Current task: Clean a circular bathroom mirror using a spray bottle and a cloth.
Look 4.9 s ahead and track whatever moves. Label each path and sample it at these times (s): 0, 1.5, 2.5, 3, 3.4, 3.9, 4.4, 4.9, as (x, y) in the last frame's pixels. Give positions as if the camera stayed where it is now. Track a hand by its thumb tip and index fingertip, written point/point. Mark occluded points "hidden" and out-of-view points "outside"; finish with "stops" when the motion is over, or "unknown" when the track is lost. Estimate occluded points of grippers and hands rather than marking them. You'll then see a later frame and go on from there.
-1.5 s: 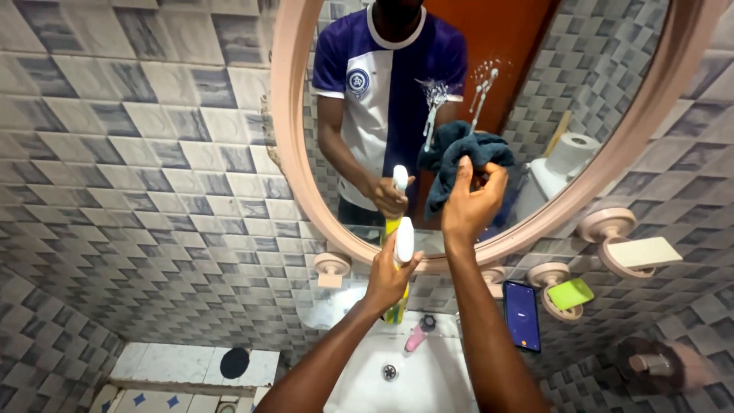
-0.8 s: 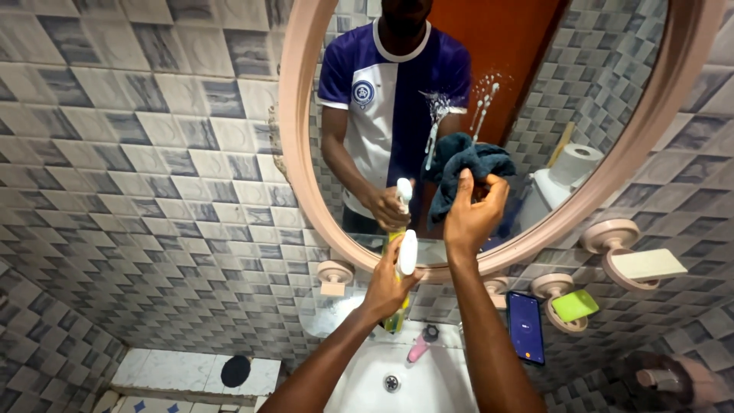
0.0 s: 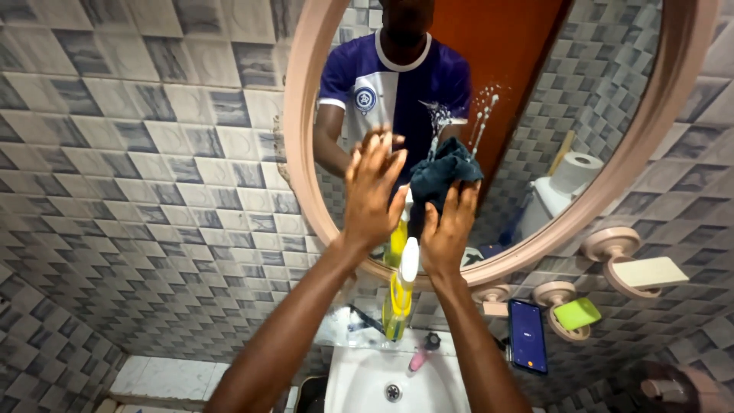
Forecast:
dark teal cloth: (445, 179) (465, 136) (443, 121) (458, 84) (503, 82) (482, 102) (459, 119) (447, 124)
left hand: (405, 187)/(401, 156) (406, 170)/(381, 126) (408, 161)/(378, 119) (413, 158)/(378, 118) (417, 160)/(383, 118) (402, 161)/(369, 119) (397, 165)/(362, 121) (399, 169)/(364, 121)
right hand: (429, 203)/(457, 177) (429, 166)/(460, 131) (412, 155)/(429, 111) (427, 113)/(452, 65) (467, 113)/(498, 68) (450, 137)/(468, 95) (434, 155)/(449, 116) (425, 161)/(439, 118)

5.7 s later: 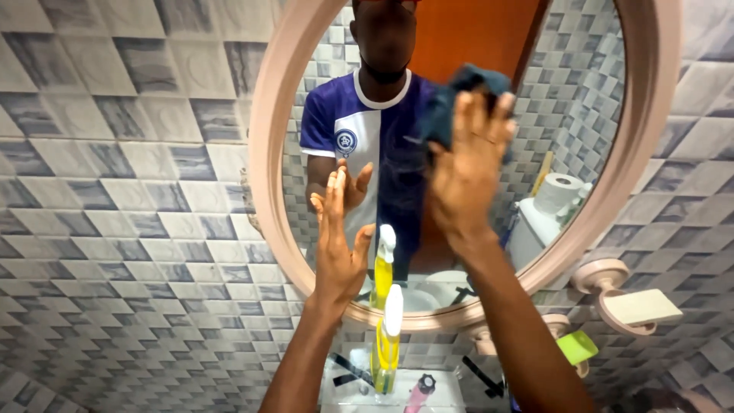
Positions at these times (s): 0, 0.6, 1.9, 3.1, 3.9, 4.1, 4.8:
dark teal cloth: (467, 111) (452, 113) (394, 145) (378, 175) (383, 162) (415, 109) (499, 105)
left hand: (376, 225)/(337, 180) (382, 224)/(343, 179) (375, 221)/(332, 164) (357, 226)/(304, 166) (363, 222)/(316, 164) stops
right hand: (440, 139)/(467, 95) (431, 143)/(452, 97) (390, 176)/(387, 133) (377, 199)/(357, 165) (373, 187)/(356, 158) (393, 145)/(390, 104) (474, 117)/(525, 82)

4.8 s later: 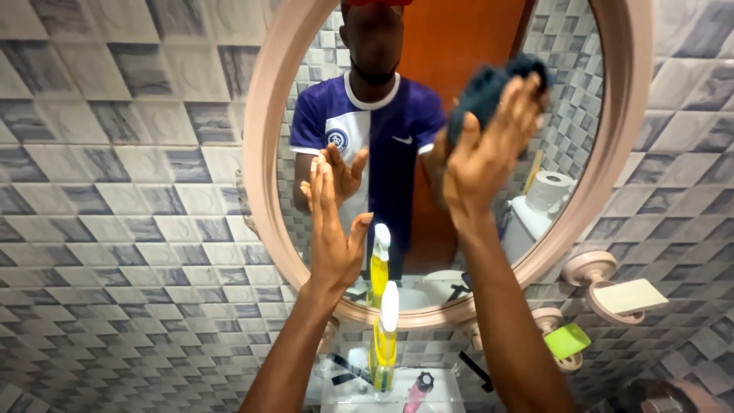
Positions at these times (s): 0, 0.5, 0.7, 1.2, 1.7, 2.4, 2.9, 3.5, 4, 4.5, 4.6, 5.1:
dark teal cloth: (498, 104) (409, 123) (461, 82) (509, 148) (395, 95) (440, 76) (387, 183) (347, 147) (404, 194) (417, 93) (441, 89) (476, 87)
left hand: (372, 218)/(322, 165) (371, 218)/(323, 167) (373, 219)/(325, 167) (372, 216)/(326, 165) (370, 216)/(320, 166) (359, 220)/(310, 171) (338, 223)/(288, 178) (333, 226)/(286, 179) (364, 225)/(316, 175) (375, 226)/(328, 177) (377, 228)/(330, 177) (381, 228)/(334, 178)
right hand: (473, 116)/(522, 82) (389, 158)/(381, 120) (444, 117)/(446, 73) (473, 157)/(531, 132) (369, 123)/(388, 71) (406, 102)/(429, 50) (384, 206)/(362, 178) (358, 170)/(329, 138) (407, 222)/(376, 196) (388, 134)/(387, 87) (412, 127)/(424, 79) (448, 108)/(481, 66)

